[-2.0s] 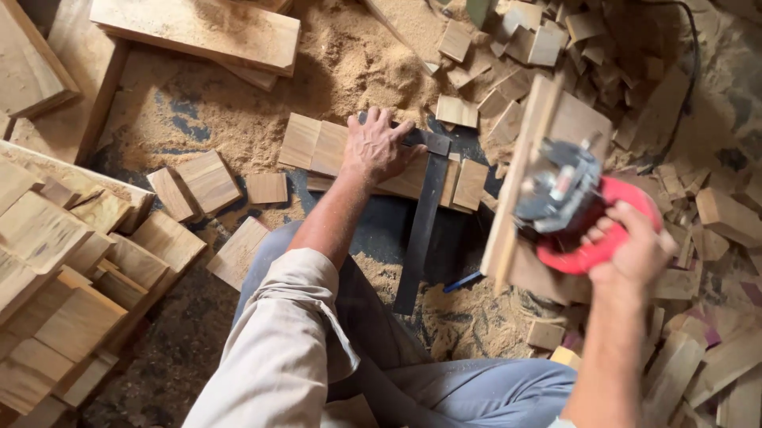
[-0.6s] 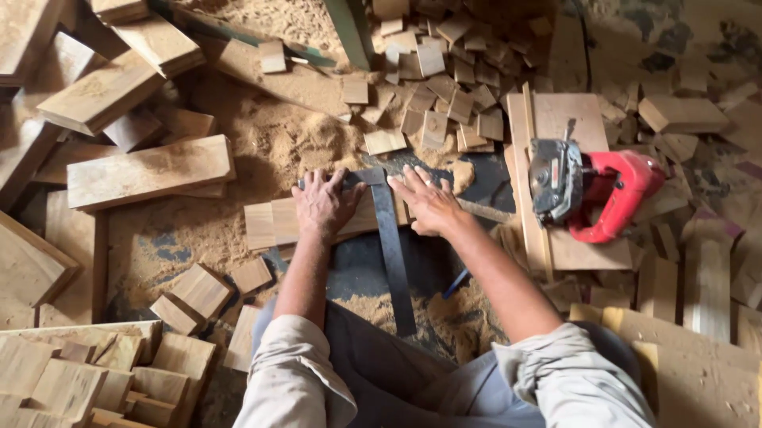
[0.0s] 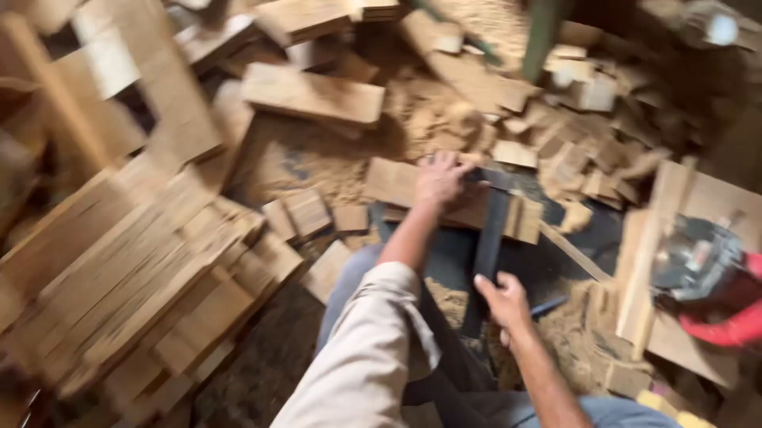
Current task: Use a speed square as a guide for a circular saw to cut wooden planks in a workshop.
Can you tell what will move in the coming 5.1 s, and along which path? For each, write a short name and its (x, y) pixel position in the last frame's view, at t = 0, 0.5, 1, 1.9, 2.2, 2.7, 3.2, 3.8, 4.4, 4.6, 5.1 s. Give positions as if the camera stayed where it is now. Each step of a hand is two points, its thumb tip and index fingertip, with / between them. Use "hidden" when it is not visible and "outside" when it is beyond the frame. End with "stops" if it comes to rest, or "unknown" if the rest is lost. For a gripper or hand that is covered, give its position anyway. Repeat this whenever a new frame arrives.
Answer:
black metal try square: (492, 232) (538, 203) (554, 204) (531, 204) (521, 219) (510, 226) (509, 229) (509, 230) (585, 186) (599, 184) (563, 200)
wooden plank with notched ends: (450, 200) (462, 178) (351, 193) (56, 306) (64, 307) (29, 288) stops
light wooden plank: (312, 95) (312, 95) (312, 95) (312, 95) (312, 95) (312, 95) (312, 95) (335, 93) (439, 174) (462, 201) (464, 195)
left hand: (486, 187)/(472, 165) (469, 194)/(480, 159) (351, 211)/(339, 172) (95, 282)/outside (96, 281)/outside (106, 263)/outside (335, 131)/(335, 93) (352, 113)/(350, 70) (435, 197)/(468, 150) (447, 215)/(485, 165) (447, 215)/(486, 160)
right hand: (480, 276)/(495, 271) (512, 250)/(525, 263) (527, 221)/(539, 226) (507, 245)/(513, 247) (496, 261)/(502, 261) (483, 275)/(492, 280) (477, 285)/(487, 284) (475, 284)/(483, 281) (529, 246)/(540, 249) (535, 246)/(546, 247) (517, 256)/(529, 259)

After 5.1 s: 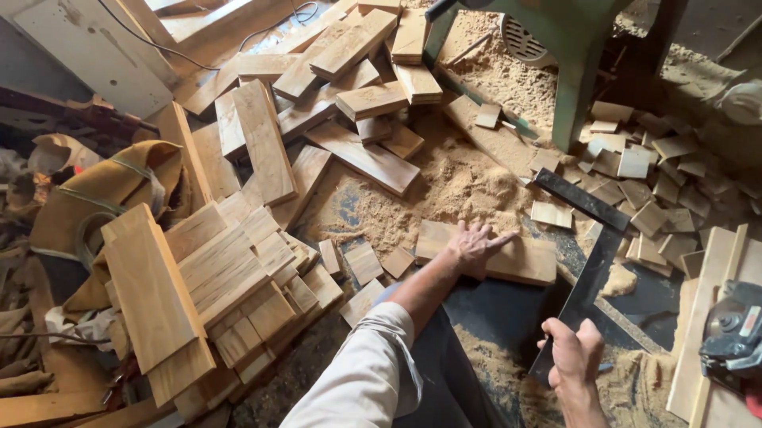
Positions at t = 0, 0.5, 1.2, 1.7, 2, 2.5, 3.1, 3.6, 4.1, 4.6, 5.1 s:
red circular saw with wooden base: (729, 335) (729, 335) (729, 335) (729, 335) (729, 335) outside (638, 333) (591, 334) (574, 316) (577, 311) (569, 305)
black metal try square: (593, 267) (579, 264) (553, 271) (518, 273) (508, 297) (502, 299) (513, 292) (516, 304) (514, 300) stops
left hand: (482, 278)/(519, 228) (491, 272)/(526, 226) (514, 254)/(505, 219) (510, 238)/(498, 218) (508, 249)/(490, 228) (506, 248)/(485, 230) (517, 245)/(497, 224) (521, 255)/(500, 235) (515, 252)/(498, 231) stops
right hand: (548, 321)/(561, 326) (538, 321)/(550, 322) (521, 323)/(532, 326) (495, 331)/(509, 333) (688, 351)/(701, 349) outside (690, 346)/(704, 336) (610, 354)/(614, 348) (600, 341)/(600, 340) (602, 336)/(600, 338) (600, 328)/(597, 328)

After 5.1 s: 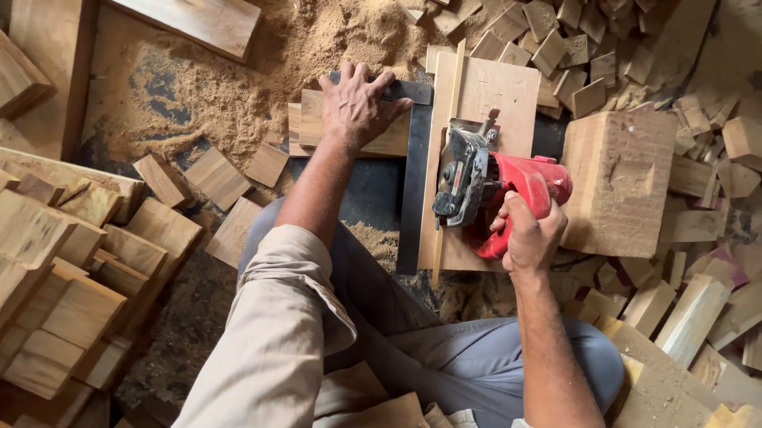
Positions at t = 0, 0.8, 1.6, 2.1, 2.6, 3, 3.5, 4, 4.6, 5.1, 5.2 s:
red circular saw with wooden base: (486, 178) (472, 179) (459, 164) (446, 152) (413, 143) (399, 132) (385, 115) (444, 99) (709, 215) (667, 182) (667, 182)
black metal try square: (416, 160) (413, 163) (411, 159) (410, 160) (408, 159) (408, 158) (408, 158) (407, 155) (421, 154) (416, 129) (412, 127)
light wooden plank: (374, 122) (371, 124) (369, 126) (367, 125) (364, 123) (364, 121) (363, 120) (369, 120) (405, 119) (396, 88) (392, 89)
left hand: (412, 104)/(389, 76) (409, 103)/(386, 78) (404, 105)/(382, 76) (403, 103)/(380, 77) (401, 101)/(378, 80) (401, 100)/(379, 79) (400, 99)/(376, 77) (398, 93)/(375, 70) (391, 103)/(396, 77) (413, 60)/(390, 26) (411, 61)/(389, 29)
right hand: (512, 193)/(509, 191) (509, 196)/(505, 194) (508, 183)/(506, 180) (510, 170)/(508, 168) (510, 155)/(507, 150) (513, 139)/(510, 138) (511, 119)/(509, 117) (560, 101)/(559, 92) (677, 184)/(673, 177) (561, 128)/(576, 115) (540, 118)/(561, 103)

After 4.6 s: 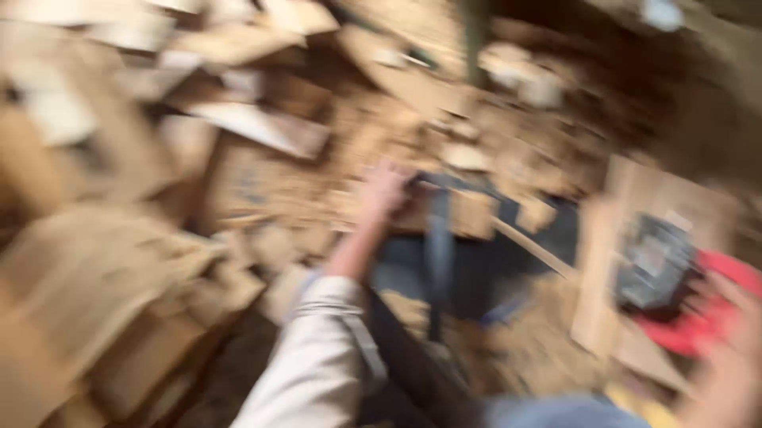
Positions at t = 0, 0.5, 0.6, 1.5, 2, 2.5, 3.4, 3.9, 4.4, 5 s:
red circular saw with wooden base: (669, 273) (612, 242) (612, 242) (612, 242) (612, 242) (612, 242) (612, 242) (761, 300) (706, 305) (527, 280)
black metal try square: (438, 238) (430, 215) (426, 214) (440, 210) (519, 196) (518, 213) (411, 206) (430, 227) (450, 252) (445, 255)
light wooden plank: (423, 208) (412, 184) (409, 184) (417, 190) (407, 206) (423, 215) (424, 201) (419, 213) (430, 224) (413, 220)
left hand: (410, 196)/(414, 176) (424, 163)/(406, 140) (423, 164)/(405, 142) (433, 168)/(414, 146) (400, 231)/(413, 192) (414, 248)/(423, 187) (436, 202)/(430, 178) (424, 199)/(411, 176) (448, 206)/(426, 180) (440, 202)/(418, 180)
right hand: (680, 260)/(677, 254) (559, 213)/(572, 202) (537, 204)/(555, 192) (427, 258)/(439, 258) (477, 248)/(482, 250) (487, 273)/(494, 280) (504, 266)/(514, 262) (735, 270)/outside (706, 291)/(710, 289) (548, 291)/(549, 287)

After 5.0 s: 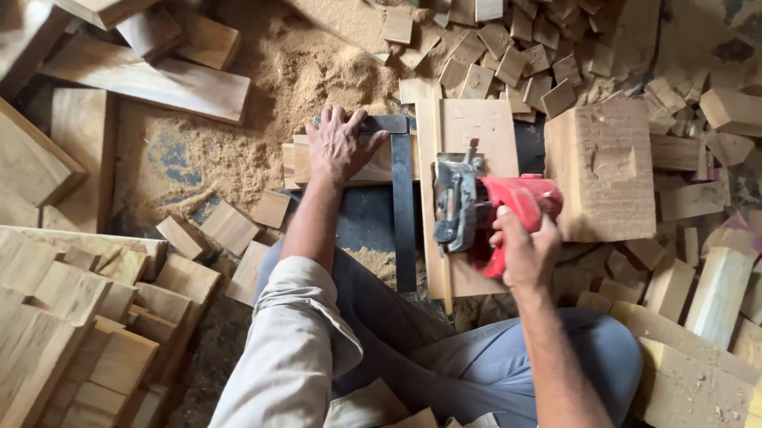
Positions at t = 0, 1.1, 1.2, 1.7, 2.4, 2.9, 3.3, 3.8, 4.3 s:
red circular saw with wooden base: (479, 204) (467, 194) (467, 194) (466, 191) (464, 175) (462, 162) (462, 151) (461, 135) (509, 127)
right hand: (506, 210)/(507, 206) (491, 208)/(488, 206) (491, 208)/(487, 206) (491, 203)/(488, 200) (487, 185)/(487, 181) (486, 167)/(486, 168) (484, 155)/(483, 156) (482, 131)/(480, 131) (542, 118)/(544, 108)

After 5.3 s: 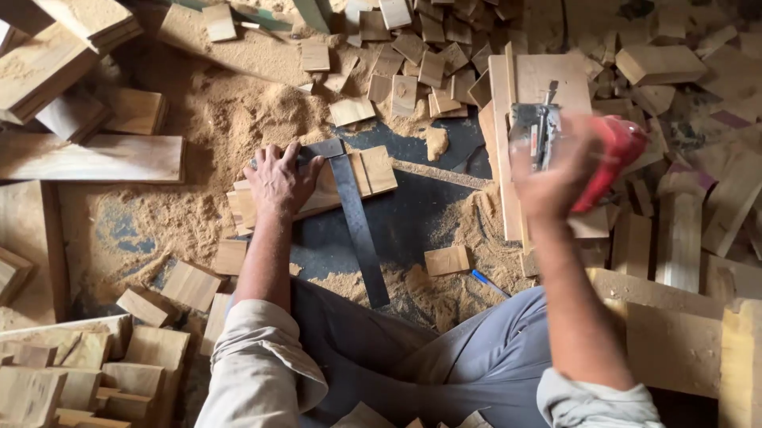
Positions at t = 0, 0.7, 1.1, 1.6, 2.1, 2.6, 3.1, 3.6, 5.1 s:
red circular saw with wooden base: (560, 143) (560, 143) (560, 143) (560, 143) (560, 143) (560, 143) (558, 154) (452, 203) (409, 212)
black metal try square: (351, 208) (355, 210) (365, 182) (454, 139) (370, 182) (355, 211) (350, 215) (356, 220) (350, 220)
light wooden plank: (316, 187) (317, 188) (327, 186) (315, 172) (321, 186) (311, 192) (310, 197) (314, 201) (306, 204)
left hand: (321, 160)/(296, 147) (327, 162)/(299, 145) (322, 172)/(296, 147) (340, 184)/(306, 173) (354, 202)/(320, 169) (324, 167)/(301, 146) (325, 172)/(297, 150) (329, 172)/(301, 152) (329, 174)/(295, 157)
right hand: (516, 148)/(544, 121) (393, 173)/(411, 168) (373, 239)/(379, 239) (428, 196)/(432, 198) (377, 240)/(383, 236) (450, 186)/(488, 180) (594, 150)/(591, 157) (480, 203)/(480, 202) (427, 221)/(427, 226)

